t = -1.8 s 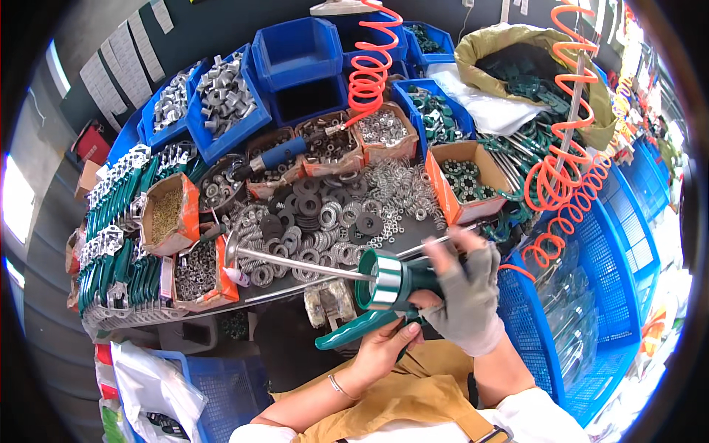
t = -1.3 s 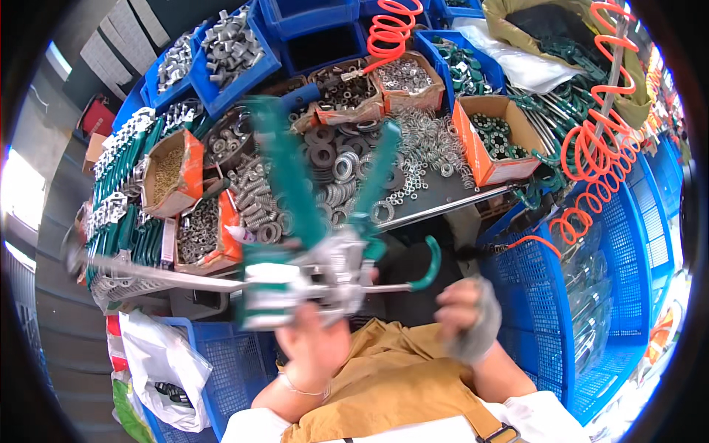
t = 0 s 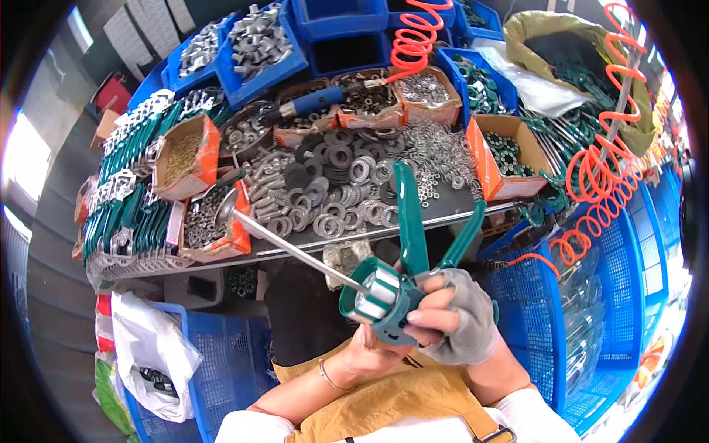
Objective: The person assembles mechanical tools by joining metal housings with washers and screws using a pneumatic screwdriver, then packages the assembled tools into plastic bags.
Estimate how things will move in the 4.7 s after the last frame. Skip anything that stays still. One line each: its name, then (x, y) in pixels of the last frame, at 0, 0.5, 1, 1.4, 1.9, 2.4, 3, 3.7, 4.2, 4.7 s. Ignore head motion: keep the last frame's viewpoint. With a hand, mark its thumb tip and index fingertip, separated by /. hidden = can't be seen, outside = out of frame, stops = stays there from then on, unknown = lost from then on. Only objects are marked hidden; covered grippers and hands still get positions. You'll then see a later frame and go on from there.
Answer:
green and silver caulking gun body: (397, 305) (315, 255) (326, 228) (319, 227) stops
black pneumatic screwdriver: (483, 266) (483, 266) (483, 266) (472, 265) (515, 304) (578, 375) outside (159, 322) (173, 320) (272, 181)
small brass screws: hidden hidden hidden hidden hidden hidden (173, 124) (315, 309) (325, 308) (315, 294)
left hand: (396, 342)/(409, 283) (328, 246)/(339, 230) (315, 209)/(318, 231) (195, 183)/(198, 196) (187, 171)/(187, 169) (184, 139)/(183, 143) (168, 127)/(173, 125) (302, 298)/(316, 306) (313, 296)/(325, 306) (303, 249)/(314, 261)
right hand: (411, 324)/(411, 318) (461, 305)/(458, 306) (493, 295)/(492, 291) (449, 272)/(446, 268) (501, 302)/(511, 292) (615, 338)/(624, 239) (492, 394)/(564, 256) (280, 387)/(293, 306) (303, 391)/(320, 295) (269, 199)/(291, 113)

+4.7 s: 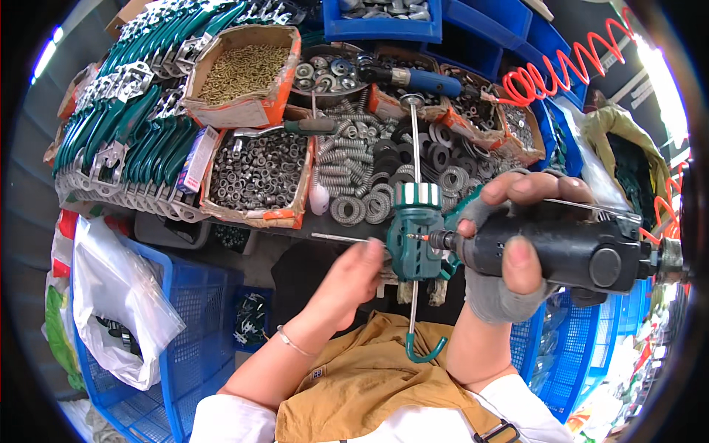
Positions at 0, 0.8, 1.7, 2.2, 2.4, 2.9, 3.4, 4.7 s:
black pneumatic screwdriver: (554, 250) (560, 329) (576, 400) (585, 350) (590, 326) (521, 168) (515, 186) (611, 267)
small brass screws: (400, 311) (386, 282) (427, 321) (411, 312) (398, 300) hidden hidden (439, 248)
left hand: (377, 248)/(380, 261) (381, 281)/(395, 271) (412, 311)/(422, 318) (413, 320)/(410, 288) (402, 304)/(396, 286) (379, 252)/(378, 241) (387, 246)/(389, 237) (436, 253)/(440, 241)
right hand: (518, 254)/(572, 173) (562, 360)/(609, 259) (527, 427)/(615, 342) (575, 370)/(623, 286) (579, 350)/(618, 269) (500, 173)/(531, 130) (490, 184)/(517, 142) (601, 279)/(627, 193)

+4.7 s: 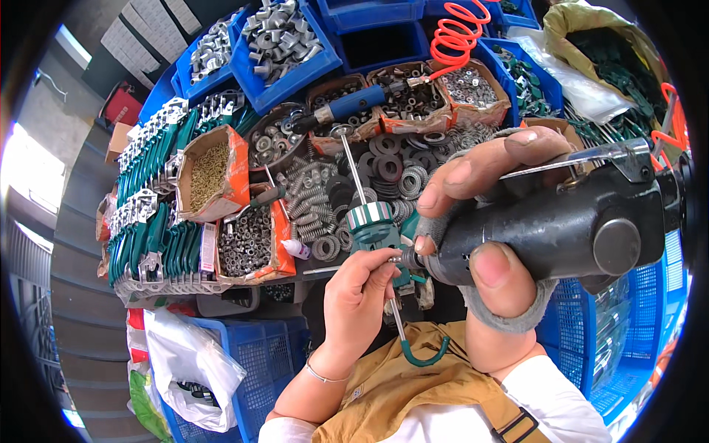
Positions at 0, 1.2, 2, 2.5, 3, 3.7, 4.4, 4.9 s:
black pneumatic screwdriver: (548, 233) (435, 160) (514, 382) (461, 308) (475, 304) (453, 424) (413, 323) (434, 336)
small brass screws: (393, 259) hidden (398, 330) hidden hidden (406, 332) (393, 310) (386, 298)
left hand: (390, 265)/(394, 252) (352, 259)/(354, 258) (371, 313)/(396, 317) (341, 251)/(362, 245) (365, 259)/(369, 256) (389, 319)/(410, 331) (359, 249)/(358, 268) (400, 306)/(379, 296)
right hand: (460, 280)/(515, 116) (386, 180)/(407, 127) (488, 425)/(573, 294) (415, 315)/(459, 235) (433, 311)/(490, 204) outside/(495, 383) (380, 338)/(434, 229) (408, 349)/(472, 228)

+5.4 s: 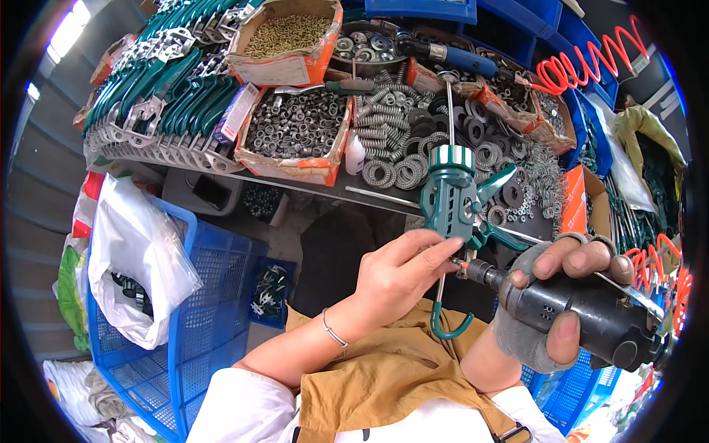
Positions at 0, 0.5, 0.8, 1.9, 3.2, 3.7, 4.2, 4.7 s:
green and silver caulking gun body: (452, 203) (451, 203) (452, 201) (510, 232) (447, 204) (500, 217) (253, 247) (580, 326)
black pneumatic screwdriver: (578, 312) (559, 271) (556, 247) (587, 350) (519, 299) (524, 300) (490, 278) hidden
left hand: (448, 268)/(452, 240) (447, 201)/(416, 224) (448, 199)/(422, 226) (567, 363)/(563, 348) (455, 184)/(425, 142) (417, 226)/(510, 114) (174, 233)/(175, 48) (569, 313)/(595, 276)
right hand: (557, 346)/(622, 257) (533, 262)/(582, 190) (518, 246)/(556, 190) (533, 348)/(559, 284) (503, 293)/(512, 294) (508, 285)/(516, 283) (481, 285)/(486, 284) outside

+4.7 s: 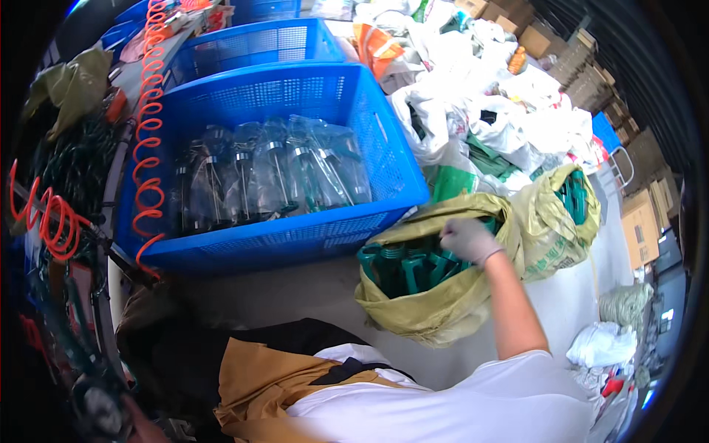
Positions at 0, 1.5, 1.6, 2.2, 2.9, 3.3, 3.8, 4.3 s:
green and silver caulking gun body: (102, 408) (191, 396) (188, 395) (82, 409) (70, 383) (64, 357) (64, 372) (164, 429)
green caulking gun barrel frame: hidden (217, 311) (215, 303) (165, 405) (167, 409) (203, 392) (161, 409) outside
left hand: (107, 396)/(81, 410) (209, 409)/(184, 351) (202, 401)/(169, 352) (95, 411)/(92, 385) (88, 393)/(73, 382) (95, 361)/(65, 375) (91, 390)/(63, 369) outside/(144, 434)
right hand: (442, 238)/(450, 238) (274, 269)/(205, 197) (260, 236)/(211, 205) (213, 367)/(166, 356) (164, 417)/(139, 388) (184, 397)/(139, 368) (193, 419)/(150, 418) (175, 283)/(173, 275)

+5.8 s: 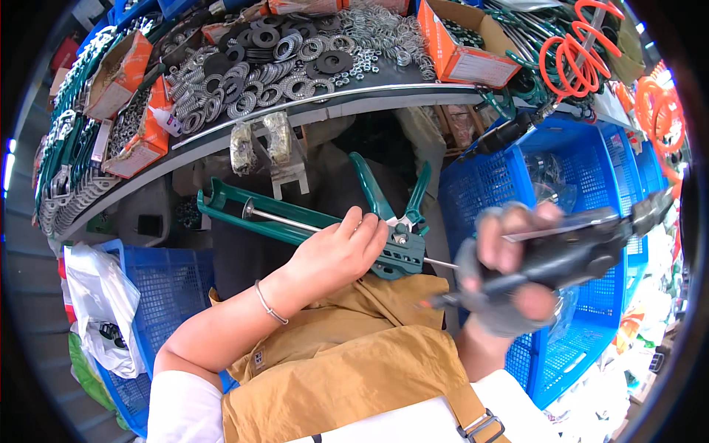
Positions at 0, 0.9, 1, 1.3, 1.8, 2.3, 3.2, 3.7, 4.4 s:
green and silver caulking gun body: (394, 246) (390, 240) (394, 243) (406, 252) (301, 240) (175, 54) (122, 73) (113, 107) (180, 186)
black pneumatic screwdriver: (554, 257) (462, 282) (463, 274) (539, 263) (455, 189) (411, 175) hidden hidden hidden
green caulking gun barrel frame: (271, 217) (264, 216) (266, 218) (259, 238) (249, 236) (227, 230) (251, 282) (224, 266) (115, 309)
left hand: (360, 250)/(379, 223) (363, 249)/(376, 224) (363, 252)/(378, 226) (370, 254)/(383, 227) (278, 296)/(294, 194) (156, 88)/(208, 75) (98, 182)/(206, 62) (107, 129)/(148, 85) (161, 225)/(199, 187)
right hand: (531, 308)/(546, 195) (397, 293)/(420, 252) (408, 299)/(442, 240) (528, 280)/(558, 219) (453, 181)/(465, 176) (409, 188)/(413, 189) (312, 330)/(260, 250) (259, 286)/(246, 218) (287, 232)/(208, 244)

